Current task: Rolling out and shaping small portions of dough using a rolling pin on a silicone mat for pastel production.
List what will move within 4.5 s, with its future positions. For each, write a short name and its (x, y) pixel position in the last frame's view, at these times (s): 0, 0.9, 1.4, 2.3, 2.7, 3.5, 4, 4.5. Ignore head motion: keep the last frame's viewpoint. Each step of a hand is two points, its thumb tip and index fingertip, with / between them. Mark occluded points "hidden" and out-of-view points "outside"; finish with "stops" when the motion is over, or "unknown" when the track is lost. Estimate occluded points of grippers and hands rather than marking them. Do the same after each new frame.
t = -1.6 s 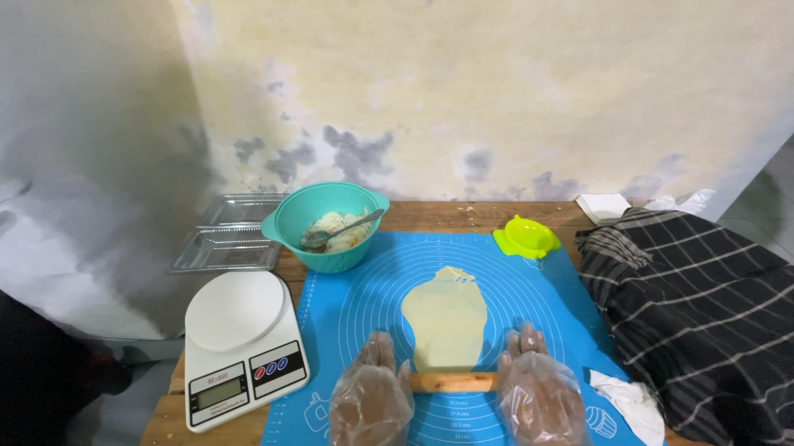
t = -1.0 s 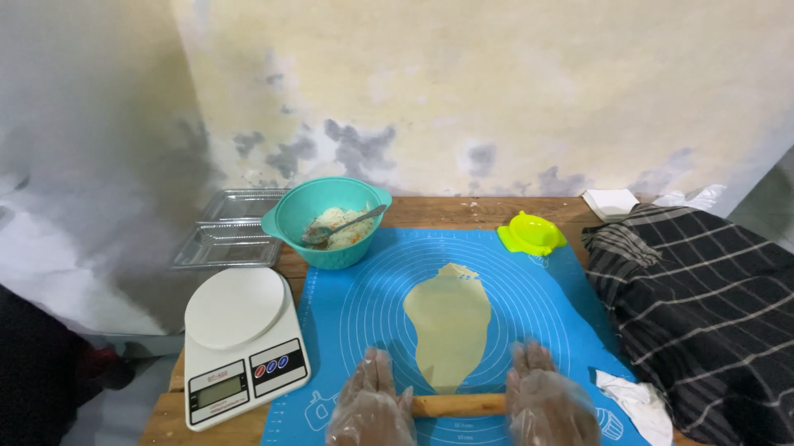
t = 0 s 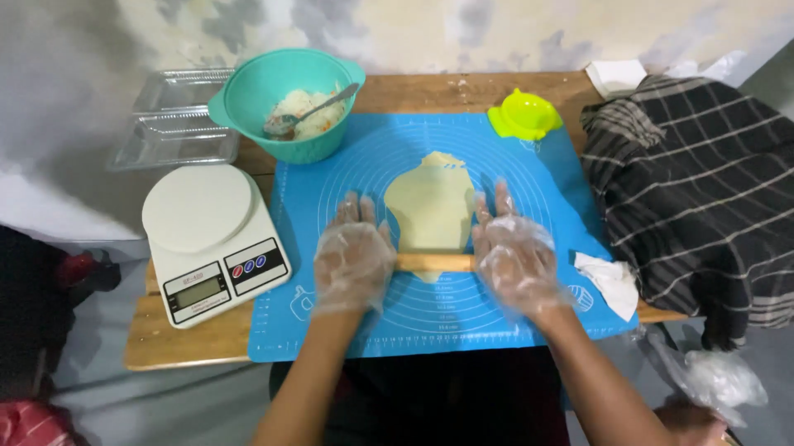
wooden rolling pin: (434, 263) (432, 241) (429, 234) (437, 300) (438, 240) (438, 196) (435, 218) (438, 244)
left hand: (390, 233)/(366, 204) (388, 190)/(361, 163) (387, 167)/(355, 147) (395, 301)/(392, 267) (397, 254)/(390, 220) (408, 156)/(389, 124) (362, 193)/(358, 163) (394, 249)/(375, 210)
right hand: (473, 239)/(487, 208) (463, 205)/(483, 167) (478, 191)/(488, 160) (477, 314)/(473, 283) (468, 253)/(484, 242) (466, 143)/(484, 124) (480, 198)/(479, 159) (487, 230)/(497, 187)

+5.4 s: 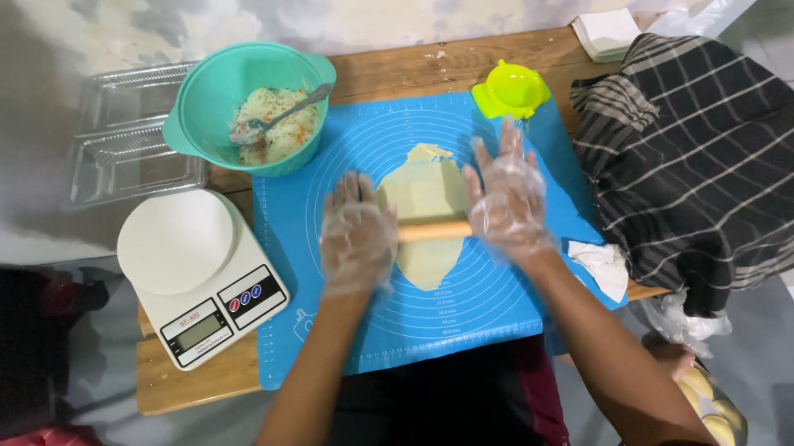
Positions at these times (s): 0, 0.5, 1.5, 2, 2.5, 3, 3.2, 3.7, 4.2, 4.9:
wooden rolling pin: (433, 230) (430, 204) (429, 199) (423, 179) (433, 236) (430, 213) (429, 184) (426, 169) (431, 220) (433, 326)
left hand: (392, 204)/(360, 172) (386, 152)/(357, 130) (407, 154)/(368, 130) (399, 105)/(378, 111) (413, 234)/(384, 191) (410, 188)/(380, 151) (410, 128)/(378, 106) (401, 99)/(381, 105) (400, 204)/(376, 174) (384, 403)/(388, 379)
right hand: (487, 160)/(488, 121) (457, 128)/(474, 86) (445, 149)/(454, 130) (443, 113)/(452, 89) (458, 238)/(456, 196) (452, 187)/(454, 147) (445, 132)/(455, 106) (447, 103)/(453, 89) (454, 205)/(458, 173) (495, 334)/(495, 296)

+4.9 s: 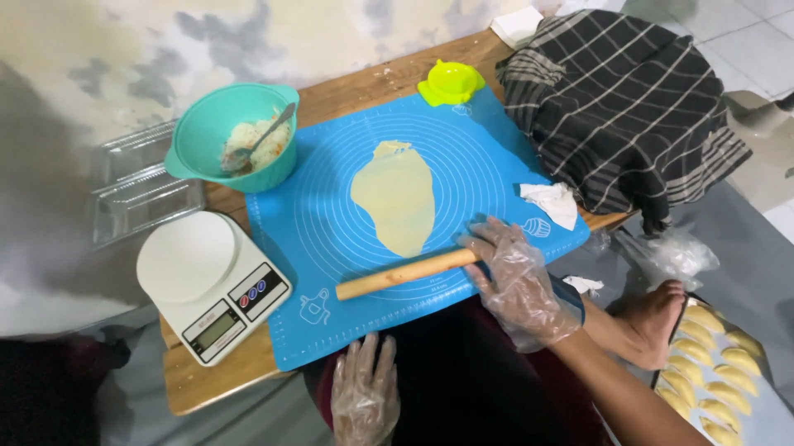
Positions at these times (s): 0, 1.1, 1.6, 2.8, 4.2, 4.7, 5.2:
wooden rolling pin: (413, 270) (411, 233) (387, 199) (371, 163) (390, 214) (376, 165) (377, 177)
left hand: (392, 365)/(389, 338) (371, 240)/(362, 223) (338, 192)/(318, 168) (335, 133)/(323, 123) (384, 205)/(353, 175) (365, 117)/(335, 101) (362, 155)/(339, 131)
right hand: (465, 263)/(460, 234) (442, 219)/(438, 204) (412, 173)/(406, 150) (379, 122)/(375, 85) (427, 188)/(420, 150) (418, 88)/(397, 66) (403, 138)/(383, 110)

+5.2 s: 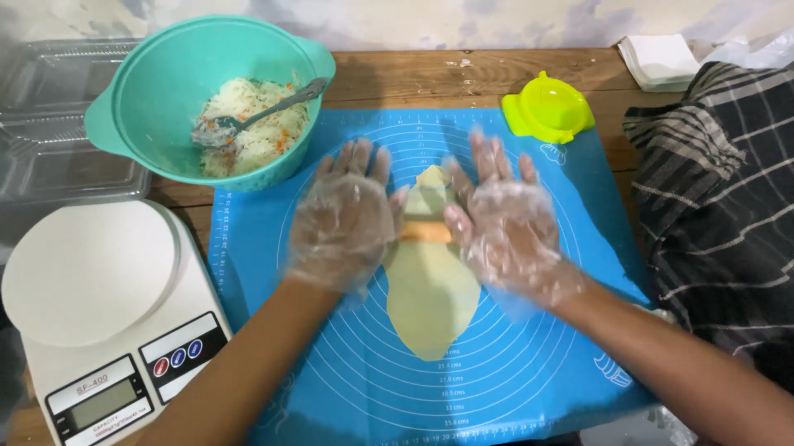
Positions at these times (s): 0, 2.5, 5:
wooden rolling pin: (416, 230) (428, 324) (440, 227)
left hand: (404, 194)/(380, 144) (426, 372)/(400, 298) (423, 171)/(393, 125)
right hand: (471, 185)/(457, 138) (513, 354)/(506, 284) (473, 176)/(459, 139)

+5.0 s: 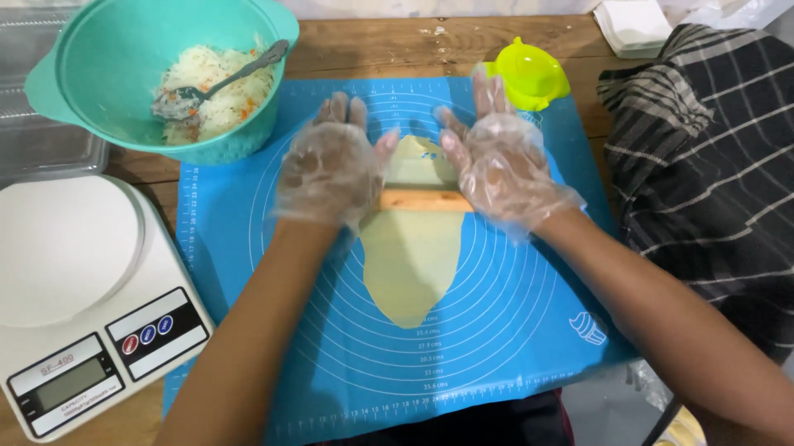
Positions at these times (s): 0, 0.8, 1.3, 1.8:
wooden rolling pin: (413, 199) (409, 315) (290, 199) (279, 204)
lime green pastry mold: (527, 76) (527, 76) (524, 78) (520, 152)
left hand: (395, 143)/(361, 95) (362, 341)/(361, 305) (258, 268)/(265, 275) (278, 268)/(237, 234)
right hand: (444, 145)/(428, 108) (561, 239)/(502, 219) (529, 102)/(533, 105) (510, 170)/(543, 183)

